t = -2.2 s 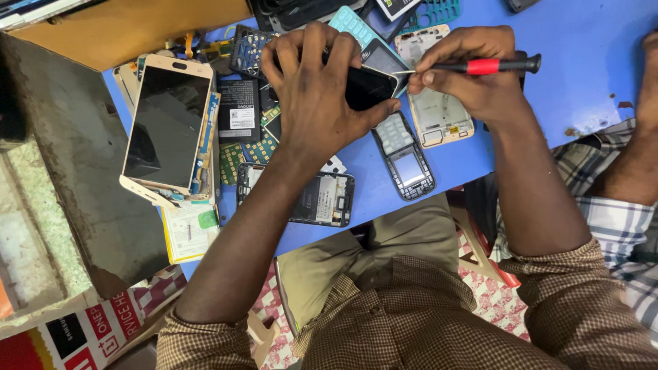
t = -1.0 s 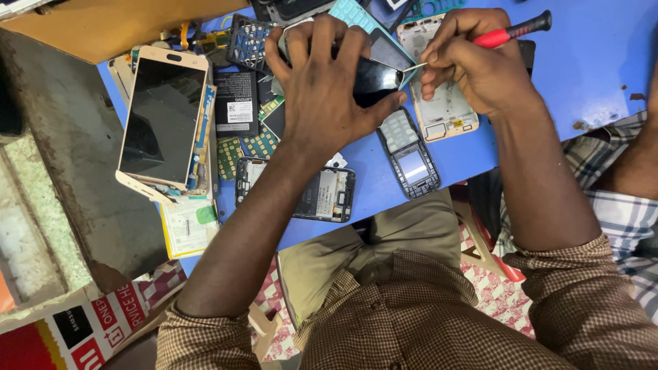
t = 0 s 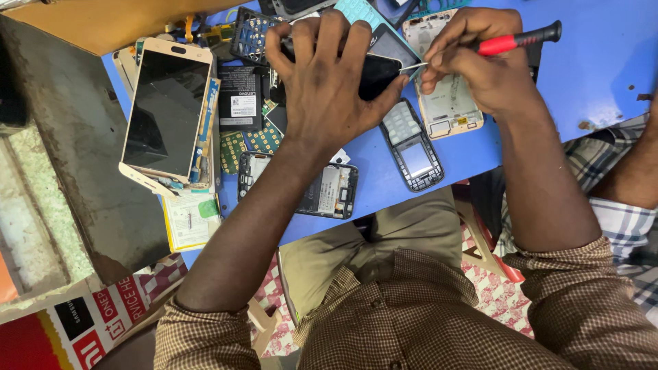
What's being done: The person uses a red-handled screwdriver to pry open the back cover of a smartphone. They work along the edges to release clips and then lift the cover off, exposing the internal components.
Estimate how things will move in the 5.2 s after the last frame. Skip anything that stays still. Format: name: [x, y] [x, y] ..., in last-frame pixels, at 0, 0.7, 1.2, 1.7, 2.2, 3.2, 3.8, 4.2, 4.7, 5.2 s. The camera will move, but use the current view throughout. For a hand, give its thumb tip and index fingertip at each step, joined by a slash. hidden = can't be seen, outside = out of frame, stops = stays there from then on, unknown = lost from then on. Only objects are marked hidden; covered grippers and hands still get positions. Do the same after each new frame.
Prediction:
black smartphone: [362, 72] [323, 78] [322, 78] [321, 77] [324, 74] [332, 77] [332, 76] [326, 77] [324, 78] [329, 75]
left hand: [401, 77]/[362, 38] [391, 81]/[373, 44] [385, 80]/[379, 49] [392, 78]/[378, 52] [397, 81]/[381, 52] [402, 91]/[388, 59] [399, 92]/[389, 61] [395, 91]/[389, 57] [397, 90]/[384, 71] [393, 91]/[379, 81]
right hand: [440, 56]/[439, 60] [433, 55]/[435, 61] [425, 59]/[426, 62] [426, 58]/[425, 61] [426, 57]/[426, 59] [436, 59]/[432, 59] [441, 53]/[439, 60] [441, 57]/[434, 65] [432, 57]/[428, 66] [432, 58]/[427, 65]

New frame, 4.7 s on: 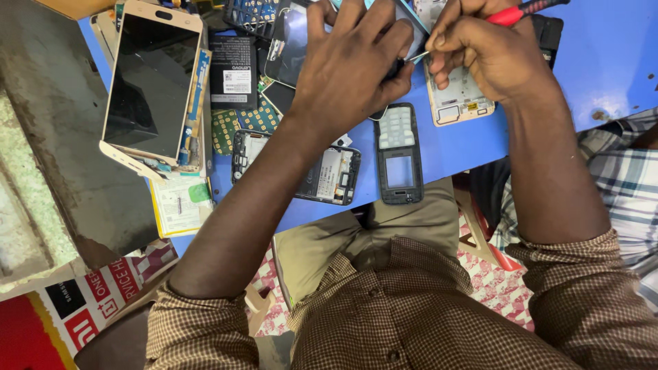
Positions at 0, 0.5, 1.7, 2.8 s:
red-handled screwdriver: [500, 20] [499, 18] [481, 55] [468, 68]
black smartphone: [331, 54] [337, 50] [321, 46] [318, 47]
left hand: [408, 70]/[396, 48] [405, 72]/[391, 60] [387, 51]/[382, 42] [383, 48]/[383, 38]
right hand: [447, 36]/[442, 45] [447, 37]/[441, 45] [432, 54]/[422, 56] [421, 66]/[411, 71]

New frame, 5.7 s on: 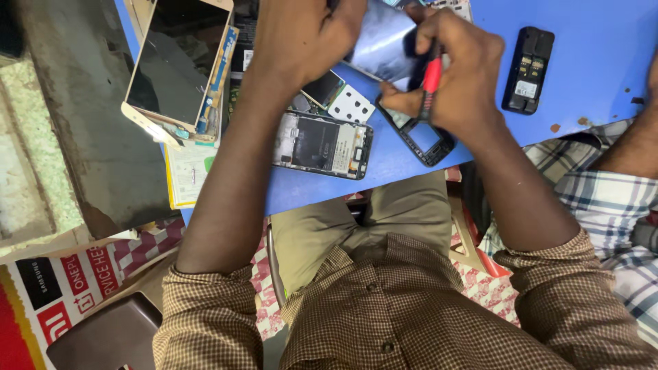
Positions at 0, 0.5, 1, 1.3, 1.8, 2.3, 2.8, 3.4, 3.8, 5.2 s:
red-handled screwdriver: [433, 72] [470, 47] [484, 41] [487, 45] [489, 45] [485, 47] [485, 46] [515, 112] [490, 111] [490, 100]
black smartphone: [378, 41] [394, 25] [402, 37] [409, 44] [414, 46] [413, 59] [413, 57] [406, 50] [403, 53] [409, 50]
right hand: [382, 83]/[428, 52] [413, 69]/[459, 28] [425, 78]/[462, 27] [430, 87]/[463, 36] [431, 83]/[463, 40] [425, 90]/[461, 46] [422, 88]/[459, 42] [481, 93]/[485, 77] [455, 96]/[460, 90] [465, 81]/[464, 79]

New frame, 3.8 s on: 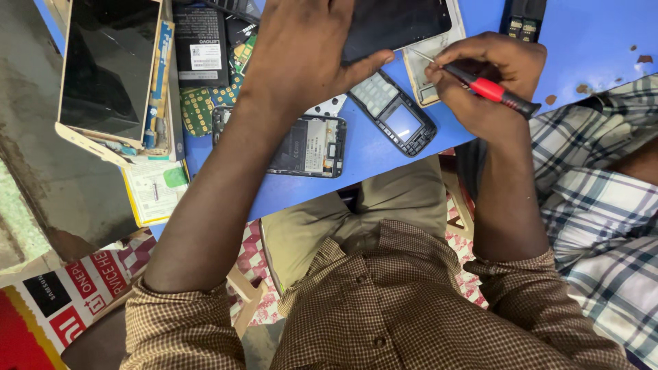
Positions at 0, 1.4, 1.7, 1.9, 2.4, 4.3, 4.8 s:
red-handled screwdriver: [482, 86] [482, 74] [480, 75] [479, 78] [452, 95] [467, 82] [467, 82]
black smartphone: [380, 25] [387, 20] [387, 23] [388, 24] [389, 25] hidden [388, 41]
left hand: [387, 58]/outside [390, 55]/outside [394, 54]/[349, 1] [395, 55]/[349, 7] [399, 53]/[349, 8] unknown
right hand: [442, 71]/[447, 64] [453, 53]/[450, 51] [454, 53]/[451, 49] [452, 55]/[453, 52] [430, 67]/[440, 61] [448, 53]/[452, 47] [445, 49]/[452, 46]

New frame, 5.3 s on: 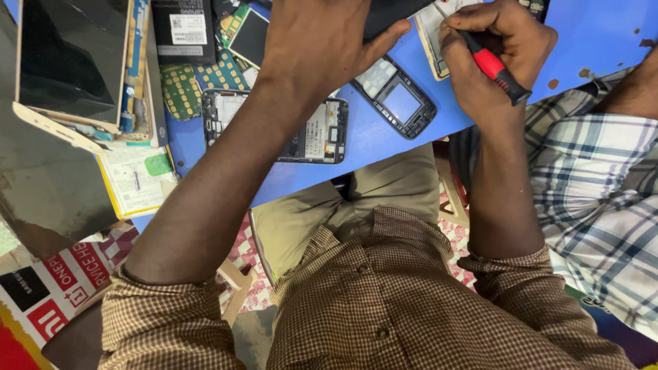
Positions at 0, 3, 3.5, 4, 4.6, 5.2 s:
red-handled screwdriver: [484, 60] [548, 15] [539, 11] [536, 39] [531, 46] [538, 29]
black smartphone: [385, 12] hidden hidden outside [365, 1] hidden
right hand: [453, 29]/[460, 22] [488, 18]/[486, 19] [482, 14]/[478, 14] outside [498, 21]/[491, 19] [507, 6]/[484, 19]

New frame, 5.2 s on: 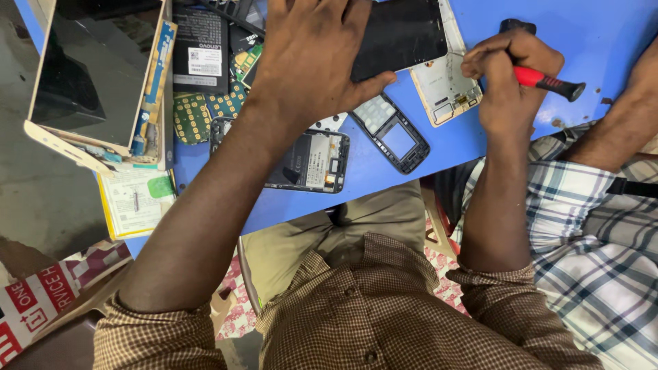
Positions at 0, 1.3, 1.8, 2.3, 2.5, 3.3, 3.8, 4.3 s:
red-handled screwdriver: [522, 75] [518, 80] [507, 88] [511, 76] [505, 62] [477, 77] [504, 57] [499, 82]
black smartphone: hidden [398, 29] [382, 42] [387, 43] [389, 44] [381, 60] [373, 50] hidden
right hand: [496, 53]/[476, 62] [490, 57]/[471, 60] [484, 47]/[489, 41] [488, 44]/[488, 34] [461, 37]/[475, 17] [427, 62]/[445, 26] [481, 31]/[465, 15] [456, 59]/[464, 48]

